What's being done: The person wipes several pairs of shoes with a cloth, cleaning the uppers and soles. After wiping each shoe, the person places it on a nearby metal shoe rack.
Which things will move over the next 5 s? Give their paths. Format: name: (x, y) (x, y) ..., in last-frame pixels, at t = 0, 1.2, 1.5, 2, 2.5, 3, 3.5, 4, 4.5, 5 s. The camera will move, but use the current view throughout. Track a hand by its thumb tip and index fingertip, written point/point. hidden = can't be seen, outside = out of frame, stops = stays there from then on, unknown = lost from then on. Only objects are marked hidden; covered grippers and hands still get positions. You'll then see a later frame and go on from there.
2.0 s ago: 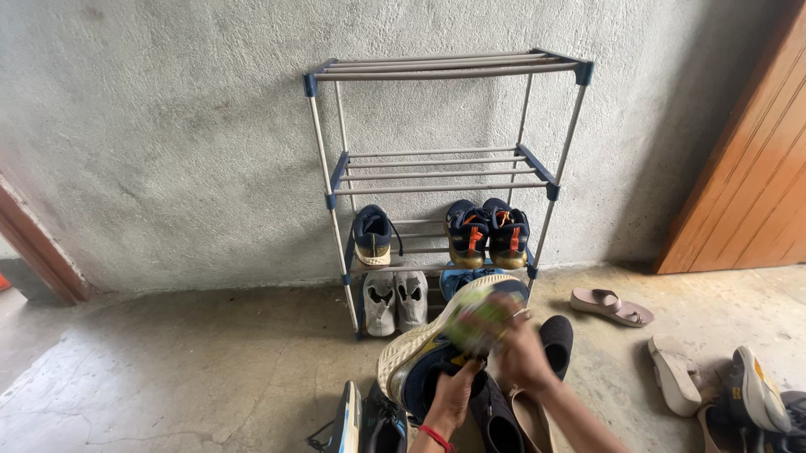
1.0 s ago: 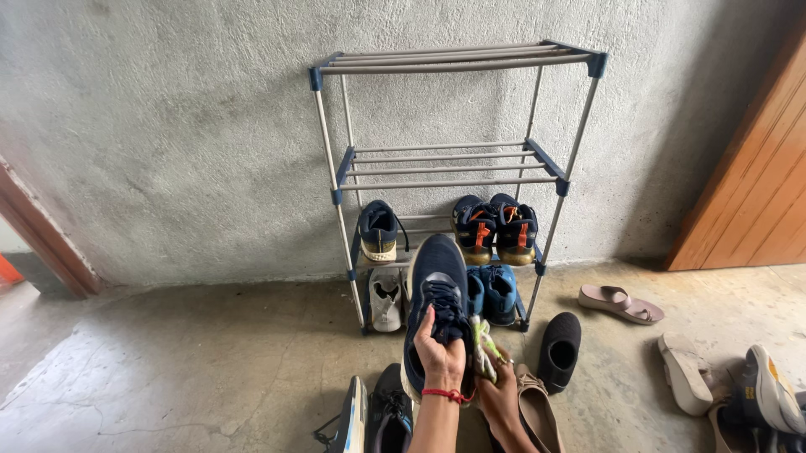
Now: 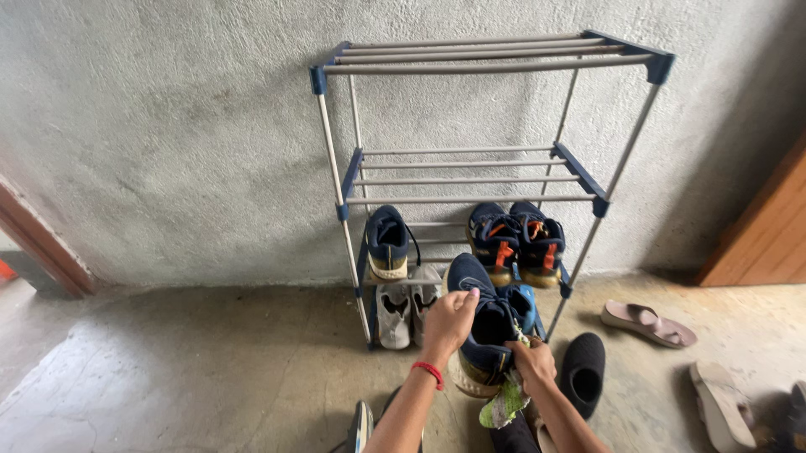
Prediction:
navy sneaker with cream sole: (481, 321) (432, 246) stops
green and white cloth: (508, 395) (459, 287) (456, 284) (451, 279) (473, 293) (547, 339) (590, 426) (587, 429) (532, 432) (516, 422)
left hand: (476, 295)/(472, 296) (400, 266)/(386, 252) (402, 265)/(387, 253) (402, 263)/(387, 250) (415, 294)/(395, 267) (462, 350)/(442, 305) outside/(475, 397) outside/(485, 413) outside/(469, 423) outside/(470, 429)
right hand: (509, 344)/(521, 341) (450, 252)/(461, 248) (447, 251)/(458, 244) (440, 240)/(460, 251) (464, 274)/(476, 264) (540, 309)/(554, 298) (590, 394)/(614, 382) (592, 414)/(611, 394) (534, 425)/(542, 400) (516, 443)/(515, 412)

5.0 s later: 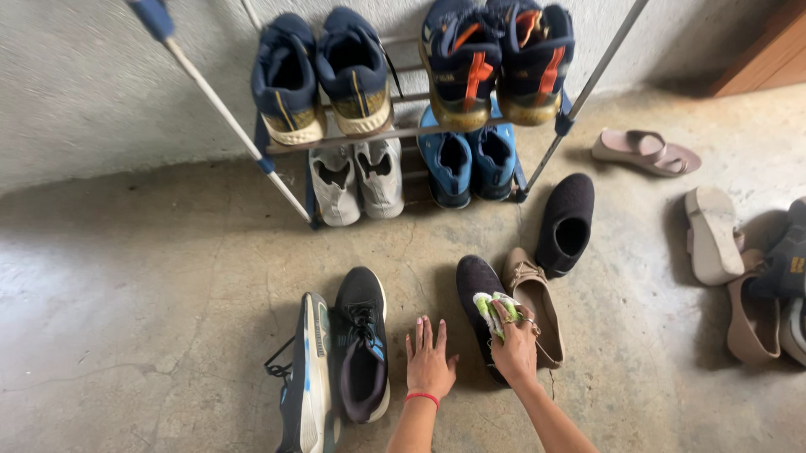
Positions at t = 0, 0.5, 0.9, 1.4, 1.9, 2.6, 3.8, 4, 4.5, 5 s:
green and white cloth: (496, 311) (493, 312) (492, 314) (492, 320) (497, 324) (507, 294) (538, 288) (534, 353) (611, 388) (519, 412)
black sneaker with white sole and blue logo: (361, 344) (361, 344) (360, 330) (381, 323) (437, 310) (439, 309) (454, 329) (444, 346) (437, 323) (429, 303)
left hand: (455, 357)/(440, 320) (445, 321)/(428, 295) (390, 328)/(372, 340) (418, 331)/(403, 328) (479, 319)/(463, 327) (441, 307)/(459, 310) (468, 341)/(504, 321) (468, 403)/(511, 370) (497, 407)/(502, 372) (478, 366)/(496, 348)
right hand: (496, 333)/(495, 300) (492, 340)/(493, 302) (494, 339)/(494, 303) (491, 342)/(495, 308) (502, 341)/(505, 314) (501, 329)/(488, 299) (545, 327)/(532, 280) (532, 442)/(500, 373) (586, 427)/(595, 373) outside/(501, 429)

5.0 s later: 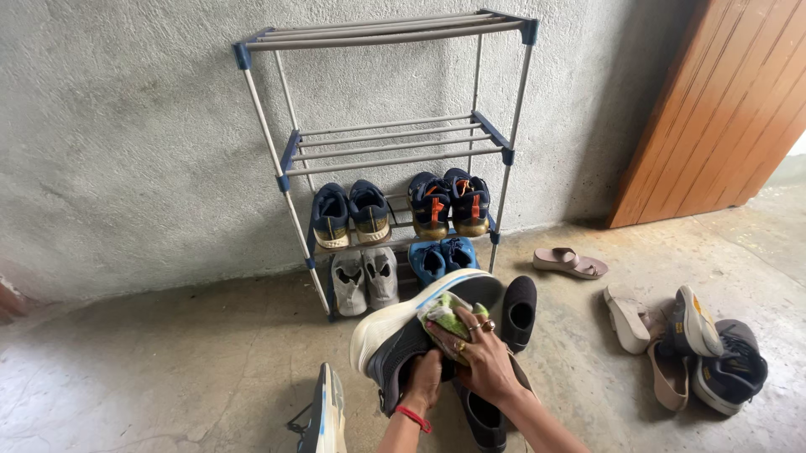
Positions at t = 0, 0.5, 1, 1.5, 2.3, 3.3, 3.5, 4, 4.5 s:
green and white cloth: (450, 317) (458, 309) (516, 285) (496, 261) (489, 360) (491, 286) (475, 285) (510, 257) (513, 252)
black sneaker with white sole and blue logo: (416, 337) (419, 339) (434, 329) (447, 315) (440, 284) (419, 294) (429, 295) stops
left hand: (442, 343)/(454, 340) (447, 349)/(455, 348) (436, 341)/(439, 343) (430, 305)/(456, 300) (407, 289)/(434, 279) (424, 301)/(428, 298) (432, 305)/(438, 302) (438, 305)/(445, 303) (437, 307)/(447, 302)
right hand: (468, 347)/(440, 319) (463, 351)/(429, 312) (514, 319)/(515, 287) (502, 297)/(493, 250) (482, 355)/(469, 335) (501, 316)/(488, 288) (487, 324)/(459, 294) (499, 288)/(492, 265) (501, 284)/(491, 248)

